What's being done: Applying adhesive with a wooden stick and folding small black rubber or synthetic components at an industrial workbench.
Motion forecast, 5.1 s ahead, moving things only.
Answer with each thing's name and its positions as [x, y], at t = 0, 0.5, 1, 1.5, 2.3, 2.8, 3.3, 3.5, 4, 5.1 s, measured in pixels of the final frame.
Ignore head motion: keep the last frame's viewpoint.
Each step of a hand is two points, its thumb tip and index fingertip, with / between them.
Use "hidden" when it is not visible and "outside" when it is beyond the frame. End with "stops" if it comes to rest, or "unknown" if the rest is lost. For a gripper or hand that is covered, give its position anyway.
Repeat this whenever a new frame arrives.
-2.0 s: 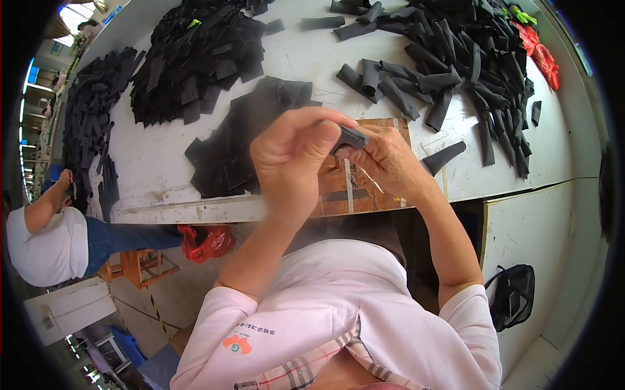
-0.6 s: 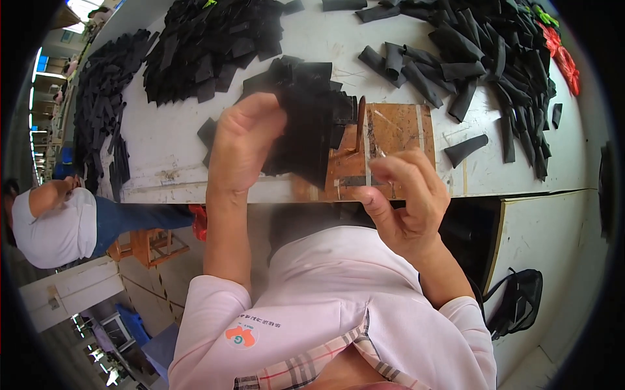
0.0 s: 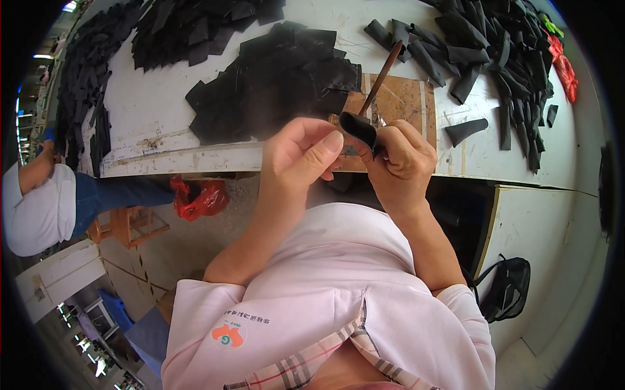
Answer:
black fabric sleeve: [359, 132] [361, 124] [329, 123] [336, 159] [396, 62] [352, 46] [366, 75] [361, 62] [393, 77] [357, 65]
left hand: [330, 133]/[337, 131] [345, 142]/[344, 140] [314, 136]/[312, 117] [324, 166]/[326, 133] [355, 45]/[376, 17] [324, 40]/[360, 18] [374, 76]/[371, 49] [357, 59]/[363, 45] [401, 93]/[397, 86] [315, 39]/[330, 29]
right hand: [371, 148]/[375, 140] [338, 162]/[355, 139] [334, 137]/[336, 139] [350, 132]/[348, 147] [414, 36]/[409, 63] [387, 39]/[385, 71] [381, 65]/[381, 88] [366, 94]/[397, 87] [369, 106]/[371, 108] [370, 106]/[390, 104]

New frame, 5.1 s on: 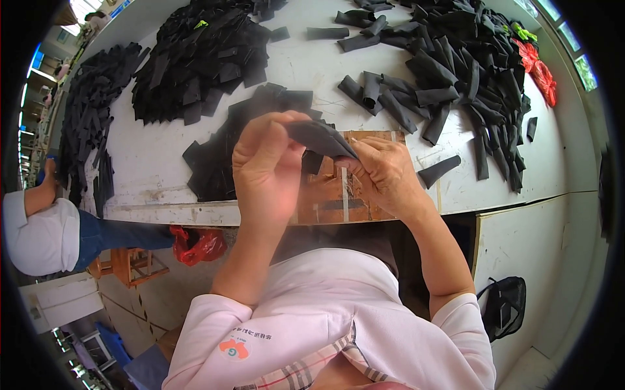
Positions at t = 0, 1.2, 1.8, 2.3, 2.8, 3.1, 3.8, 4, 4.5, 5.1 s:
black fabric sleeve: hidden [311, 105] [323, 218] [326, 227] [331, 185] [329, 186] [340, 186] [334, 174] [339, 132] [315, 131]
left hand: [278, 130]/[290, 118] [285, 100]/[289, 97] [308, 196]/[319, 194] [316, 212]/[318, 207] [319, 190]/[317, 185] [324, 201]/[324, 187] [336, 200]/[333, 178] [325, 174]/[326, 166] [308, 111]/[345, 96] [285, 131]/[302, 124]
right hand: [338, 168]/[357, 165] [345, 206]/[357, 191] [324, 213]/[330, 215] [330, 219]/[332, 211] [341, 190]/[338, 184] [338, 198]/[337, 201] [350, 192]/[354, 194] [339, 179]/[346, 180] [352, 115]/[350, 138] [332, 166]/[351, 152]

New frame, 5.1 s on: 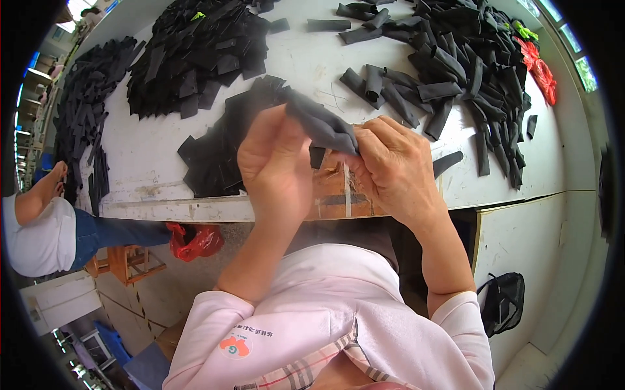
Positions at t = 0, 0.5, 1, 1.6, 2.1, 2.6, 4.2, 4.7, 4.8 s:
black fabric sleeve: [322, 124] [366, 142] [354, 87] hidden hidden hidden hidden hidden hidden
black fabric sleeve: hidden hidden hidden [261, 150] [305, 205] [318, 227] [335, 201] [342, 140] [339, 136]
left hand: [292, 123]/[310, 116] [382, 151]/[373, 139] [221, 100]/[240, 95] [267, 159]/[268, 153] [318, 232]/[325, 242] [303, 214]/[307, 204] [327, 217]/[326, 186] [315, 137]/[348, 98] [315, 136]/[337, 116]
right hand: [338, 160]/[358, 146] [350, 169]/[350, 169] [392, 98]/[382, 123] [311, 189]/[319, 188] [308, 215]/[311, 207] [320, 217]/[321, 209] [351, 186]/[345, 197] [367, 100]/[365, 131] [357, 124]/[358, 147]

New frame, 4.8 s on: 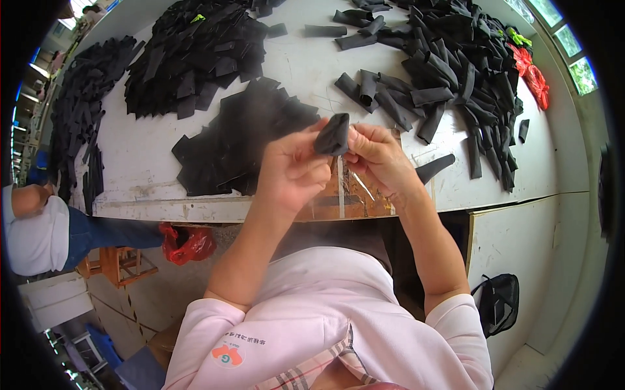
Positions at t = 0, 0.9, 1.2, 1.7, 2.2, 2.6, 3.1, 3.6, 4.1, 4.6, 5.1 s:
black fabric sleeve: [333, 136] [331, 132] [354, 136] [356, 148] [349, 145] [321, 133] [326, 143] hidden hidden hidden hidden
black fabric sleeve: hidden hidden hidden hidden hidden hidden hidden hidden hidden [293, 176] [326, 184]
left hand: [310, 135]/[331, 117] [344, 139]/[344, 123] [363, 157]/[366, 146] [351, 138]/[353, 137] [339, 130]/[351, 116] [277, 114]/[299, 107] [295, 131]/[309, 123] [313, 145]/[310, 133] [321, 135]/[315, 134] [261, 181]/[274, 167] [308, 207]/[313, 206]
right hand: [350, 125]/[351, 147] [341, 156]/[349, 155] [346, 166]/[351, 163] [338, 168]/[336, 164] [331, 171]/[342, 163] [333, 176]/[351, 164] [328, 169]/[343, 166] [371, 153]/[359, 168] [339, 190]/[337, 203] [297, 212]/[299, 169] [315, 181]/[321, 180]

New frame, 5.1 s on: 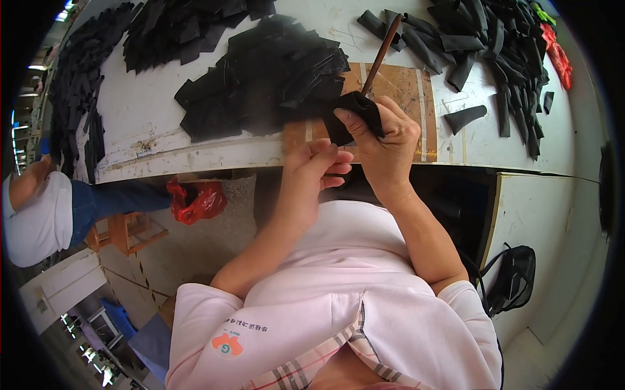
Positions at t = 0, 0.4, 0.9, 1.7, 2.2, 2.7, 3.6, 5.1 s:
black fabric sleeve: [354, 117] [355, 124] [353, 138] [349, 129] [350, 91] [368, 126] [360, 118] [381, 49]
left hand: [332, 145]/[337, 145] [342, 121]/[347, 128] [345, 126]/[348, 126] [338, 123]/[339, 117] [337, 125]/[339, 114] [359, 147]/[355, 114] [350, 121]/[331, 96] [356, 38]/[368, 28]
right hand: [341, 113]/[349, 112] [365, 133]/[365, 116] [354, 147]/[363, 129] [356, 125]/[354, 119] [365, 120]/[364, 125] [383, 124]/[379, 135] [363, 115]/[375, 121] [398, 35]/[390, 59]

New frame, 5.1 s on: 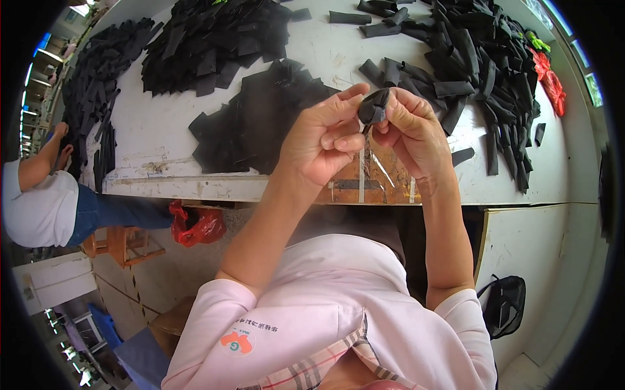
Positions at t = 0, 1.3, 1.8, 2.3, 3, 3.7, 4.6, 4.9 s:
black fabric sleeve: [373, 107] [371, 124] [337, 91] [377, 119] [351, 113] hidden hidden hidden
left hand: [353, 98]/[364, 87] [346, 125]/[359, 119] [328, 100]/[331, 97] [391, 131]/[385, 124] [314, 94]/[328, 86] [342, 131]/[334, 115] [342, 154]/[331, 136] [317, 154]/[321, 148]
right hand: [388, 95]/[381, 115] [369, 116]/[372, 138] [358, 147]/[385, 126] [363, 149]/[377, 142] [359, 140]/[375, 140] [443, 75]/[410, 88] [364, 153]/[345, 169] [362, 167]/[343, 185]

